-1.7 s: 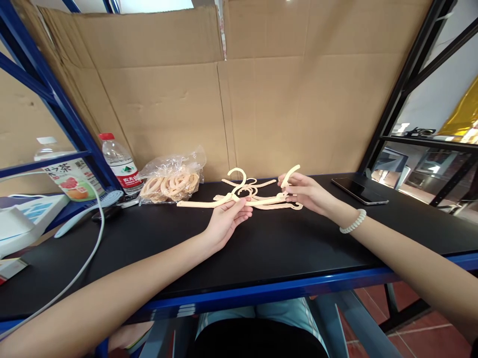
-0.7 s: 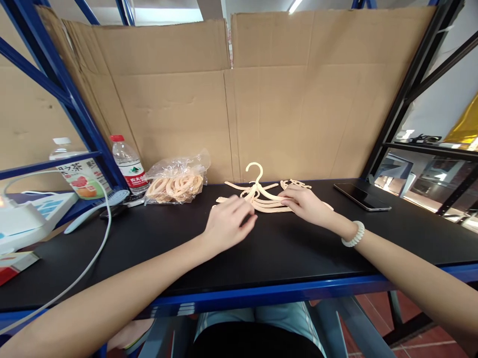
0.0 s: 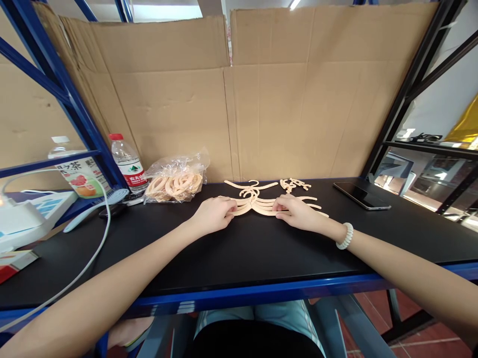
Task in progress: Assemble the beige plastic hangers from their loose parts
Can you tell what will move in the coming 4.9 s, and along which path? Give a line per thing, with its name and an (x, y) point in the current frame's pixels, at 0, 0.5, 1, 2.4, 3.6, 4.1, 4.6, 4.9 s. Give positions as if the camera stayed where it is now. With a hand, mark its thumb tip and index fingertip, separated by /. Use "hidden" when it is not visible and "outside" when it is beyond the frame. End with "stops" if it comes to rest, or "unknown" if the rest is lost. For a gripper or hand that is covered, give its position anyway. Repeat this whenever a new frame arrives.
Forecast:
left hand: (230, 214)/(234, 215) (243, 213)/(244, 202) (241, 211)/(244, 202) (235, 214)/(243, 202) (224, 197)/(231, 193) (215, 191)/(220, 187) stops
right hand: (280, 213)/(277, 214) (270, 213)/(269, 198) (273, 211)/(268, 199) (272, 215)/(267, 200) (294, 175)/(295, 192) (326, 159)/(320, 183) (330, 156)/(319, 179) (334, 159)/(323, 180)

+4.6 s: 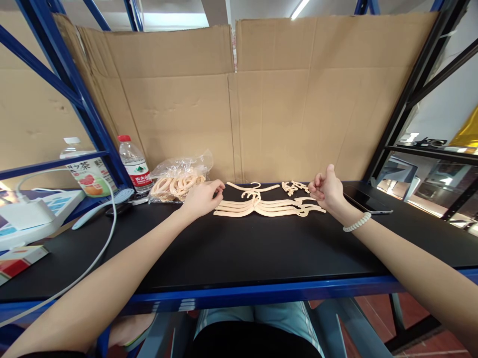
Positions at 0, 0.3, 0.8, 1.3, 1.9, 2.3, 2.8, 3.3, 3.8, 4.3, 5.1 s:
beige plastic hanger: (254, 190) (254, 190) (254, 190) (254, 190) (254, 190) (254, 190) (254, 188) (254, 187) (254, 172) (246, 186) (250, 195)
beige hanger extension arm: hidden hidden hidden hidden (302, 186) (302, 186) (304, 186) (309, 177) (298, 165) (303, 186) (309, 169)
left hand: (219, 194)/(223, 190) (219, 194)/(224, 191) (221, 196)/(225, 193) (222, 198)/(226, 195) (221, 198)/(226, 195) (223, 201)/(229, 197) (236, 188)/(240, 186) (241, 185)/(241, 187) (238, 179)/(238, 180) (232, 204)/(233, 203) (237, 213)/(242, 208)
right hand: (332, 159)/(320, 182) (335, 162)/(325, 183) (336, 162)/(322, 182) (333, 164)/(318, 182) (314, 178)/(312, 181) (311, 187)/(310, 188) (307, 189)/(308, 192) (311, 180)/(314, 184) (305, 175)/(306, 176) (302, 172)/(304, 172) (295, 187)/(293, 190)

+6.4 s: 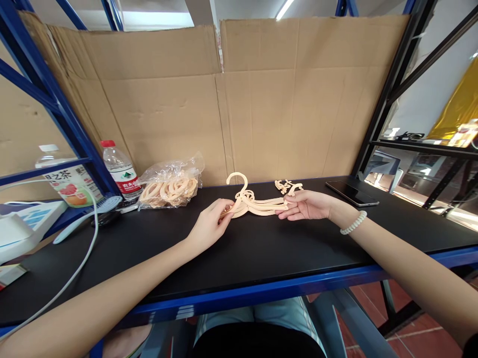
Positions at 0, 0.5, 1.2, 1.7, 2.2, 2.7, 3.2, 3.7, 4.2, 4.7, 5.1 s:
beige plastic hanger: (242, 195) (242, 195) (243, 196) (242, 192) (234, 191) (239, 195) (251, 199) stops
beige hanger extension arm: (294, 189) (293, 188) (293, 186) (293, 184) (298, 182) (304, 201) (300, 197) (299, 196) stops
left hand: (231, 213)/(235, 209) (231, 213)/(235, 209) (231, 213)/(234, 210) (230, 213)/(236, 209) (230, 209)/(232, 205) (229, 215)/(233, 208) (229, 222)/(235, 221) (228, 217)/(235, 217) (224, 215)/(233, 214) (217, 214)/(223, 210) (213, 215)/(218, 210)
right hand: (284, 200)/(279, 205) (285, 200)/(280, 204) (283, 203)/(288, 203) (281, 203)/(287, 201) (286, 191)/(285, 188) (300, 204)/(296, 201) (307, 214)/(307, 213) (307, 206)/(305, 206) (307, 202)/(304, 202) (309, 203)/(303, 203) (304, 197)/(302, 199)

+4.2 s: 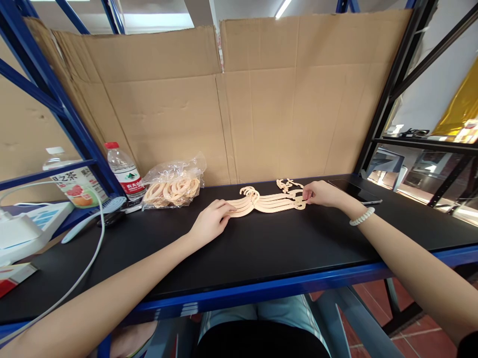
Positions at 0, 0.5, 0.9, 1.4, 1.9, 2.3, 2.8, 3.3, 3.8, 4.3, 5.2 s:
left hand: (226, 214)/(235, 213) (219, 214)/(225, 209) (215, 214)/(220, 210) (227, 216)/(231, 203) (224, 214)/(228, 202) (220, 214)/(224, 203) (219, 215)/(224, 204) (215, 205)/(220, 200) (212, 206)/(207, 208) (213, 208)/(209, 211) (214, 207)/(213, 209)
right hand: (310, 201)/(306, 201) (311, 202)/(305, 202) (306, 196)/(304, 198) (305, 187)/(304, 189) (304, 189)/(303, 191) (309, 209)/(310, 207) (307, 201)/(306, 201) (306, 183)/(307, 187) (308, 180)/(309, 183) stops

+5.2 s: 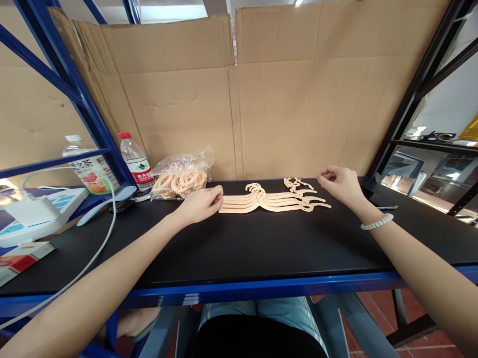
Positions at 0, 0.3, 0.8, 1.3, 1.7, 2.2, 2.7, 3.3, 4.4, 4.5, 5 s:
left hand: (220, 201)/(218, 203) (220, 201)/(219, 203) (219, 202)/(216, 205) (216, 203)/(216, 210) (218, 204)/(214, 208) (218, 204)/(213, 206) (218, 205)/(216, 207) (226, 205)/(229, 198) (237, 206)/(237, 192) (235, 205)/(235, 191) (225, 196)/(227, 188)
right hand: (321, 178)/(319, 181) (321, 177)/(320, 180) (321, 176)/(320, 180) (320, 177)/(319, 181) (320, 177)/(319, 180) (321, 177)/(319, 180) (320, 177)/(318, 181) (317, 181)/(316, 184) (288, 193)/(286, 183) (298, 183)/(295, 179) (304, 184)/(307, 186)

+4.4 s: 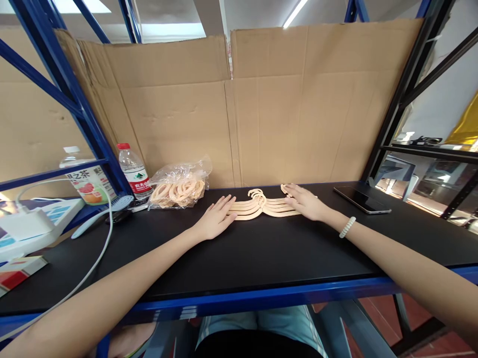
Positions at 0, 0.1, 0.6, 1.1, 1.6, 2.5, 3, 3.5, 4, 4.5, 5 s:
beige plastic hanger: (262, 211) (262, 211) (262, 211) (262, 211) (262, 211) (262, 211) (271, 201) (280, 191) (276, 195) (271, 199) (273, 198)
beige hanger extension arm: (301, 190) (301, 190) (300, 189) (298, 184) (260, 184) (216, 190) (203, 196) (212, 198) stops
left hand: (236, 214)/(235, 199) (233, 212)/(234, 198) (224, 204)/(225, 196) (229, 206)/(230, 196) (242, 212)/(242, 205) (231, 202)/(225, 204) (228, 204)/(227, 199) (233, 206)/(228, 207) (233, 209)/(227, 210) stops
right hand: (286, 200)/(283, 189) (295, 189)/(292, 186) (301, 190)/(304, 192) (306, 183)/(305, 186) (268, 197)/(267, 200) (268, 215)/(273, 217) (272, 209)/(273, 201) (275, 195)/(279, 201) (274, 199)/(277, 204) (271, 204)/(273, 210) (272, 200)/(274, 210)

